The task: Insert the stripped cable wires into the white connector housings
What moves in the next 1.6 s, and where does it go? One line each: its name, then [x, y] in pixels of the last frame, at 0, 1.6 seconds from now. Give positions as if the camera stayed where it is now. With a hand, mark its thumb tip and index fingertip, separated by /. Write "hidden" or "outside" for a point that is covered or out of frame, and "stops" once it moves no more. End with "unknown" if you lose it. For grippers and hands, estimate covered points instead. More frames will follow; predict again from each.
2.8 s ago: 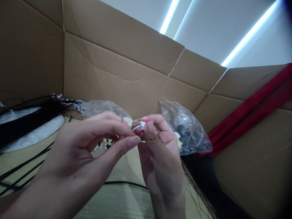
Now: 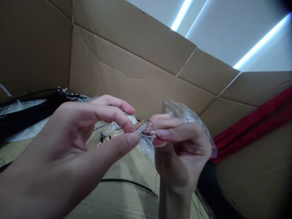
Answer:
right hand: [151, 133]/[165, 139] [150, 131]/[155, 136]

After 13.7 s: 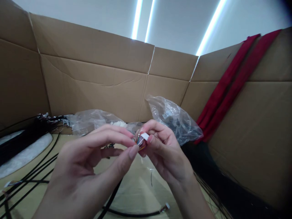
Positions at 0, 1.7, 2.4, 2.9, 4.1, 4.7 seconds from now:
black cable with coloured wires and white connector: [117, 187] [135, 152] [124, 172] hidden [127, 172] [123, 173]
right hand: [145, 136]/[146, 133] [143, 150]/[144, 143] [152, 137]/[148, 134] [161, 155]/[165, 146] [146, 138]/[156, 138] [146, 137]/[149, 136]

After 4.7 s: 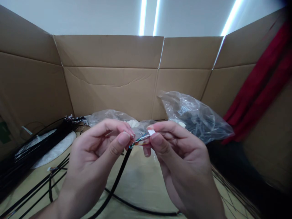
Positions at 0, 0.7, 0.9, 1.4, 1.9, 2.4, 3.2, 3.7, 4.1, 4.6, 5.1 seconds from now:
black cable with coloured wires and white connector: [124, 163] [125, 172] [125, 170] [125, 182] [127, 177] [133, 189] [111, 196] [102, 204] [106, 190] [109, 163] [114, 164]
left hand: [133, 131]/[135, 135] [149, 143]/[143, 130] [148, 153]/[140, 131] [144, 151]/[144, 129] [144, 150]/[141, 130] [152, 165]/[157, 152] [133, 187]/[138, 189] [123, 190]/[132, 209] [120, 174]/[121, 163] [127, 139]/[120, 120] [135, 142]/[135, 124]
right hand: [146, 131]/[150, 130] [145, 133]/[150, 130] [136, 140]/[140, 125] [133, 143]/[130, 134] [142, 134]/[144, 137] [150, 151]/[156, 150] [142, 170]/[139, 164] [138, 179]/[136, 168] [137, 159]/[132, 162] [134, 142]/[137, 144] [139, 137]/[143, 141]

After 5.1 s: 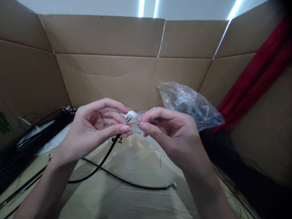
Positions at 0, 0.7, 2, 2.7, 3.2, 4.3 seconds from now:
black cable with coloured wires and white connector: [112, 146] [121, 151] [119, 152] [137, 125] [118, 150] [118, 148]
left hand: [132, 128]/[131, 111] [135, 130]/[142, 130] [141, 129]/[137, 129] [130, 131]/[137, 129] [130, 130]/[131, 133] [130, 126]/[134, 138]
right hand: [135, 123]/[138, 127] [143, 123]/[143, 131] [138, 117]/[139, 117] [140, 113]/[141, 115] [138, 120]/[136, 120] [131, 120]/[136, 119]

